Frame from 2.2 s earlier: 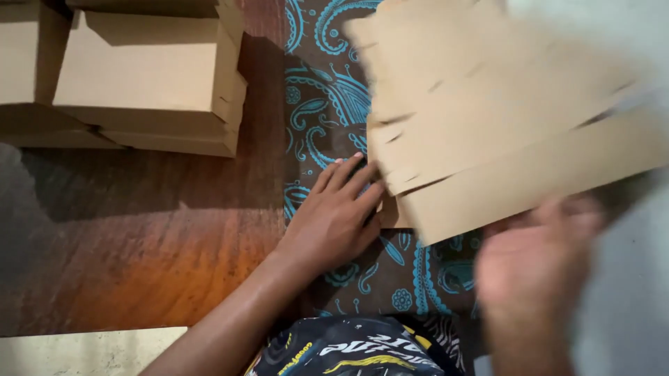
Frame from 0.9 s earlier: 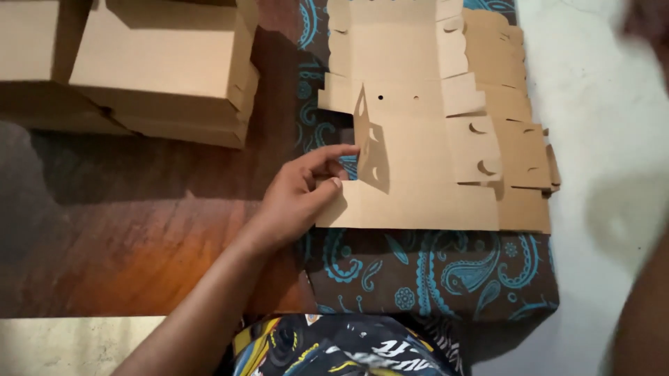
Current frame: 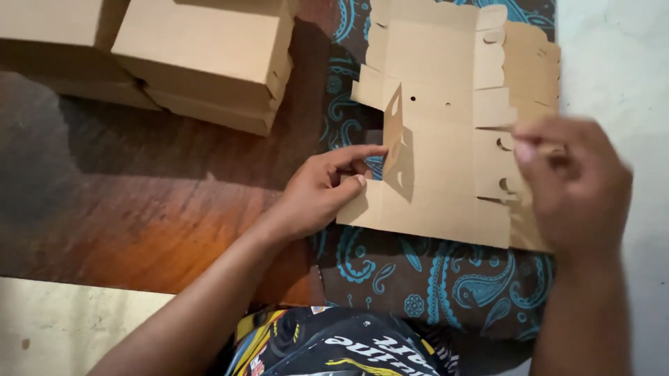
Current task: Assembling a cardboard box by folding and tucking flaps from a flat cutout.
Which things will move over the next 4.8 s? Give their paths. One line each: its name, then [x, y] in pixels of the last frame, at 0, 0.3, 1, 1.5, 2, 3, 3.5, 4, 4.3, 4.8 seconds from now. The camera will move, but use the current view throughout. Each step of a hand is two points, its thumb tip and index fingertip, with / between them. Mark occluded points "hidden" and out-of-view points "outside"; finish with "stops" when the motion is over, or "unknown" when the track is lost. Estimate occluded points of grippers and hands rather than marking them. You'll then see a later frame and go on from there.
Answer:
brown cardboard box cutout: [434, 120] [435, 121] [433, 115] [426, 113] [416, 115] [411, 122] [412, 129] [406, 157] [404, 156] [398, 155]
left hand: [356, 179]/[385, 153] [360, 178]/[387, 155] [353, 173]/[369, 143] [346, 166]/[363, 137] [367, 231]/[383, 195] [365, 212]/[378, 197] [352, 204]/[361, 214] [345, 248]/[351, 249] [342, 245]/[351, 255] [347, 259]/[362, 256]
right hand: [518, 147]/[515, 137] [483, 218]/[510, 193] [470, 215]/[515, 191] [485, 215]/[524, 194] [451, 219]/[463, 207] [422, 232]/[419, 209] [442, 231]/[433, 225] [422, 272]/[418, 265] [427, 268]/[421, 264] [409, 270]/[402, 256]

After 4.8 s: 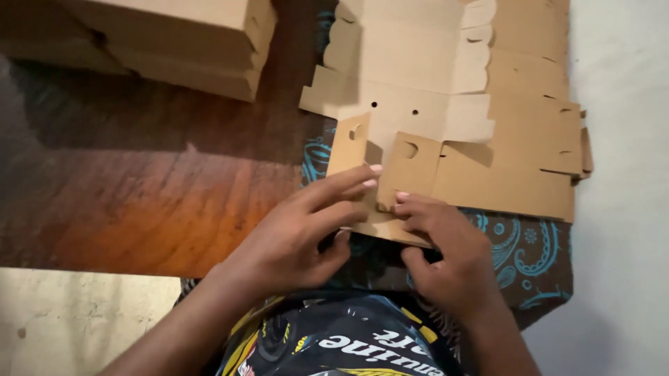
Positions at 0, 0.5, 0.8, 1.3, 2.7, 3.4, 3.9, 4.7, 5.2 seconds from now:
brown cardboard box cutout: [395, 113] [393, 125] [397, 116] [392, 115] [390, 119] [389, 121] [390, 123] [389, 122] [392, 130]
left hand: [342, 228]/[359, 225] [346, 223]/[365, 212] [344, 229]/[368, 214] [338, 187]/[364, 172] [338, 195]/[349, 192] [360, 213]/[351, 184] [345, 211]/[354, 186] [331, 226]/[347, 189] [332, 194]/[341, 191]
right hand: [408, 240]/[401, 225] [413, 228]/[398, 221] [413, 228]/[398, 221] [416, 208]/[418, 191] [400, 194]/[398, 192] [373, 213]/[400, 190] [390, 221]/[392, 195] [392, 226]/[397, 192] [408, 225]/[409, 203]

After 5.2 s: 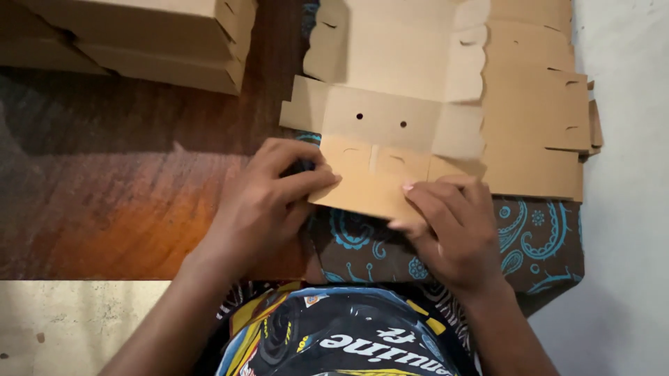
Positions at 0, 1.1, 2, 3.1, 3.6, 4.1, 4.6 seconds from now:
brown cardboard box cutout: [383, 115] [378, 128] [385, 120] [385, 120] [385, 122] [394, 124] [385, 125]
left hand: [324, 186]/[333, 183] [345, 220]/[357, 191] [340, 144]/[331, 107] [342, 148]/[334, 109] [343, 147]/[333, 113] [345, 147]/[340, 120] [342, 150]/[337, 111]
right hand: [405, 214]/[405, 190] [424, 223]/[412, 206] [423, 164]/[442, 121] [420, 169]/[426, 139] [420, 169]/[427, 139] [425, 170]/[439, 142] [429, 170]/[441, 140]

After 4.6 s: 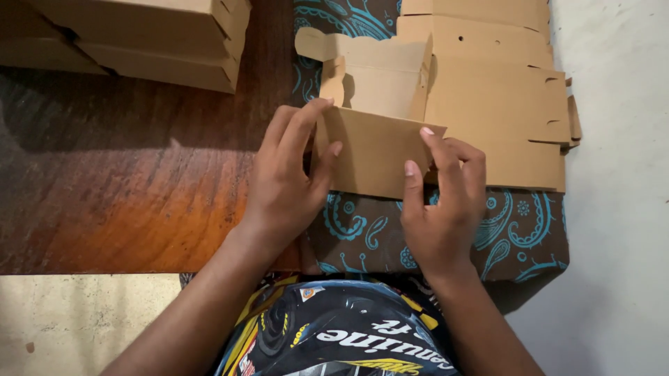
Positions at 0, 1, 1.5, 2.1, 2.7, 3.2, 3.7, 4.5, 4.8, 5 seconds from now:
left hand: [334, 142]/[329, 104] [328, 144]/[328, 115] [333, 143]/[324, 112] [334, 139]/[324, 113] [332, 141]/[326, 120] [333, 137]/[325, 129] [337, 109]/[328, 109] [336, 101]/[331, 99] [339, 101]/[334, 91] [341, 107]/[338, 94]
right hand: [417, 160]/[428, 131] [406, 160]/[406, 129] [408, 160]/[404, 134] [408, 161]/[400, 136] [403, 164]/[398, 137] [411, 130]/[407, 125] [407, 102]/[404, 100] [420, 83]/[410, 64] [402, 64]/[408, 64] [405, 66]/[408, 35]

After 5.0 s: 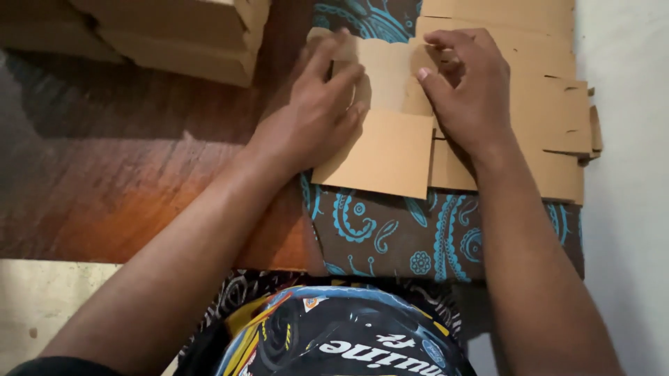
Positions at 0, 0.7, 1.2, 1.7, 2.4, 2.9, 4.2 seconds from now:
brown cardboard box cutout: [378, 117] [381, 120] [379, 121] [376, 133] [375, 134] [383, 138] [399, 150]
left hand: [358, 107]/[356, 94] [361, 110]/[355, 38] [362, 112]/[356, 87] [365, 107]/[351, 97] [372, 117]/[340, 110] [364, 156]/[375, 121] [357, 171]/[359, 135]
right hand: [426, 70]/[431, 38] [433, 65]/[441, 55] [433, 65]/[441, 54] [434, 84]/[432, 84] [402, 104]/[397, 73] [415, 101]/[405, 78] [428, 166]/[446, 131]

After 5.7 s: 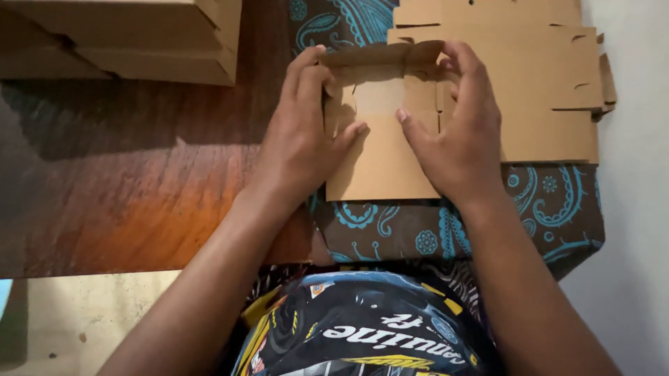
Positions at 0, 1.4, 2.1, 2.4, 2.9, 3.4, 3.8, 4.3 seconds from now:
brown cardboard box cutout: [382, 123] [379, 138] [366, 142] [366, 140] [377, 140] [372, 136] [379, 136] [376, 132]
left hand: [360, 129]/[336, 81] [351, 124]/[332, 117] [365, 144]/[363, 85] [362, 144]/[349, 89] [373, 145]/[345, 81] [372, 142]/[350, 83] [373, 142]/[346, 79] [373, 142]/[343, 80]
right hand: [397, 110]/[453, 35] [400, 116]/[405, 98] [370, 141]/[364, 85] [370, 139]/[373, 81] [386, 140]/[419, 79] [358, 159]/[371, 97] [438, 132]/[437, 73] [407, 163]/[421, 183]

